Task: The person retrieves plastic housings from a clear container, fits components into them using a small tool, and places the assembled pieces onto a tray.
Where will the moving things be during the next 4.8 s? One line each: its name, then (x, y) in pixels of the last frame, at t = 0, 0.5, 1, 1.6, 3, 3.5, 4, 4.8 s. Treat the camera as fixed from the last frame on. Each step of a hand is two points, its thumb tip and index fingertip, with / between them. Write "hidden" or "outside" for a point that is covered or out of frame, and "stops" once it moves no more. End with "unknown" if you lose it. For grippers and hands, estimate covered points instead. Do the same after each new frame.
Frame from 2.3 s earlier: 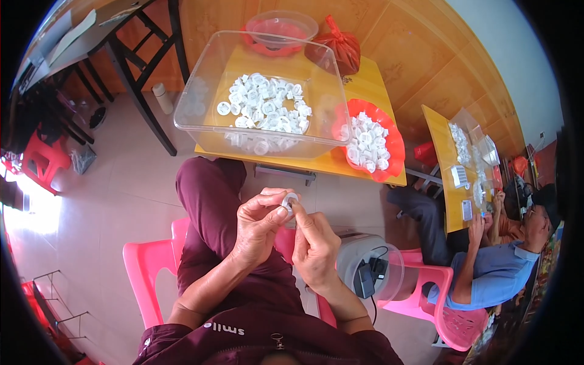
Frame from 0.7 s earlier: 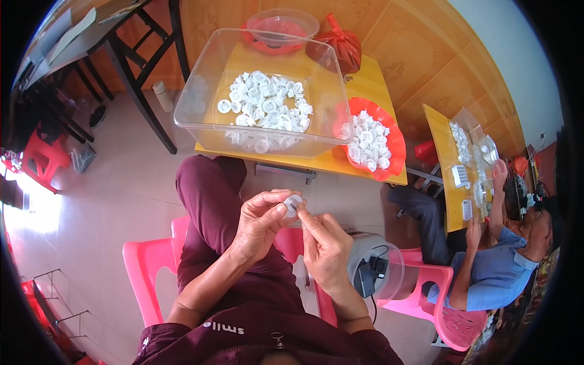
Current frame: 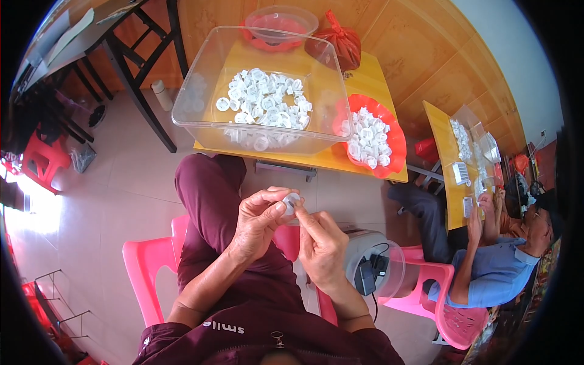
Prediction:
white round plastic housing: (291, 203) (294, 206) (292, 205) (293, 206) (281, 211) (276, 211) stops
left hand: (282, 207)/(285, 194) (286, 213)/(289, 201) (280, 205)/(286, 194) (281, 205)/(286, 195) (277, 191)/(295, 203) (272, 191)/(281, 208) stops
right hand: (304, 224)/(297, 204) (303, 227)/(298, 205) (311, 231)/(305, 207) (310, 225)/(303, 205) (304, 230)/(294, 210) (291, 233)/(282, 214) (291, 237)/(281, 219) (289, 234)/(280, 214)

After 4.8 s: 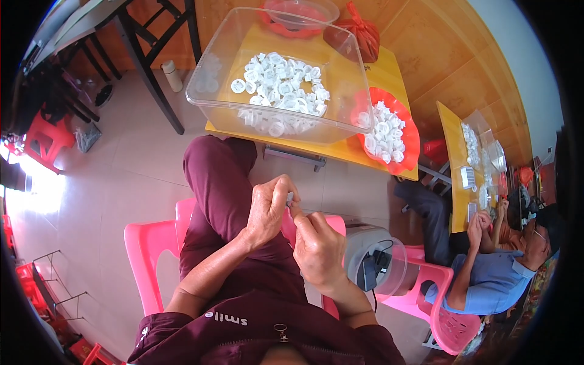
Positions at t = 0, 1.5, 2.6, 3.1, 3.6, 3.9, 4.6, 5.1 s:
white round plastic housing: (289, 198) (287, 207) (287, 224) (278, 227) (292, 243) (301, 245) hidden hidden
small yellow-handled tool: hidden (325, 237) (284, 187) (284, 182) (272, 191) stops
left hand: (286, 181)/(293, 197) (283, 176)/(299, 210) (293, 192)/(303, 232) (270, 183)/(295, 236) (276, 193)/(307, 247) (284, 200)/(315, 238) (408, 123)/(392, 132) (340, 58)/(334, 57)
right hand: (300, 224)/(293, 204) (316, 228)/(310, 216) (285, 205)/(290, 187) (284, 209)/(288, 193) (272, 211)/(278, 189) (273, 210)/(272, 195) (268, 202)/(270, 198) (272, 196)/(268, 189)

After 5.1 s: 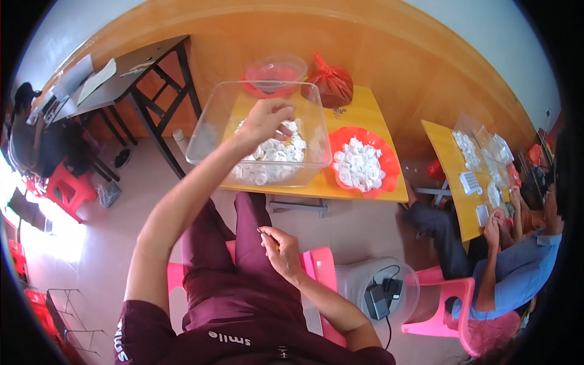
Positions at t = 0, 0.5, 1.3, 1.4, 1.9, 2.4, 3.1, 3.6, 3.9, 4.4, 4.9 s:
white round plastic housing: hidden hidden (256, 126) (260, 121) (282, 213) (302, 240) (294, 240) (278, 241) (275, 242) (278, 239) (277, 237)
small yellow-handled tool: (263, 234) hidden hidden hidden (310, 233) (311, 262) (315, 243) (311, 239) (311, 267) hidden hidden
left hand: (293, 111)/(294, 111) (250, 128)/(253, 119) (256, 133)/(260, 122) (261, 129)/(265, 117) (285, 227)/(282, 194) (297, 256)/(293, 225) (285, 248)/(292, 229) (262, 242)/(276, 230) (259, 242)/(276, 229) (267, 245)/(278, 228) (272, 249)/(273, 230)
right hand: (262, 235)/(259, 229) (264, 241)/(261, 230) (263, 239)/(261, 229) (266, 237)/(264, 228) (314, 217)/(305, 211) (308, 238)/(307, 230) (298, 236)/(296, 226) (308, 248)/(306, 227) (303, 256)/(293, 238) (297, 255)/(285, 237) (293, 252)/(280, 238)

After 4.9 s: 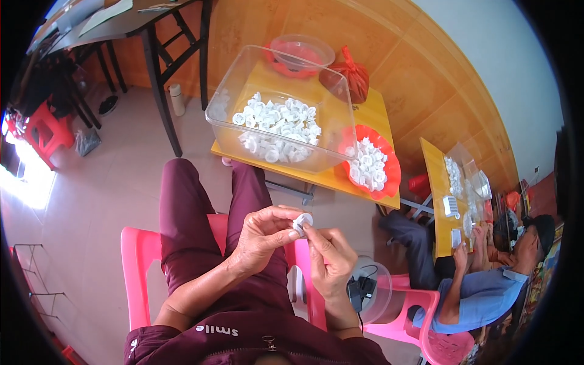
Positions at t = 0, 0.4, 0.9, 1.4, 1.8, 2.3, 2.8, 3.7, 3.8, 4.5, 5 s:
left hand: (296, 235)/(299, 215) (295, 237)/(298, 215) (294, 236)/(298, 216) (292, 236)/(296, 219) (293, 232)/(296, 215) (290, 231)/(295, 218) (289, 233)/(297, 217) (289, 230)/(298, 218) (288, 229)/(296, 217) stops

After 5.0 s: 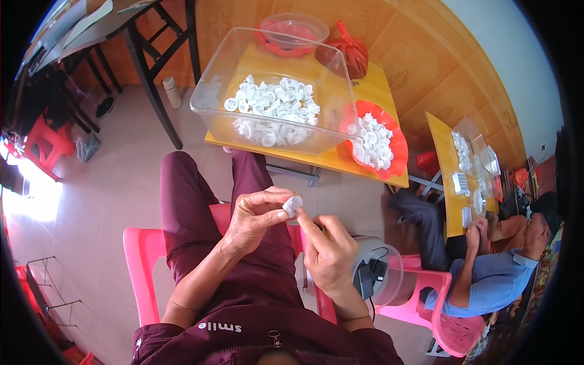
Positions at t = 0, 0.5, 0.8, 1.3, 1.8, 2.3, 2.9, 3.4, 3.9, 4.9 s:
right hand: (311, 229)/(300, 209) (307, 229)/(296, 208) (306, 229)/(294, 208) (303, 229)/(293, 209) (301, 227)/(291, 207) (307, 231)/(298, 212) (301, 223)/(295, 200) (299, 220)/(295, 197) (299, 219)/(294, 197) (307, 223)/(302, 204)

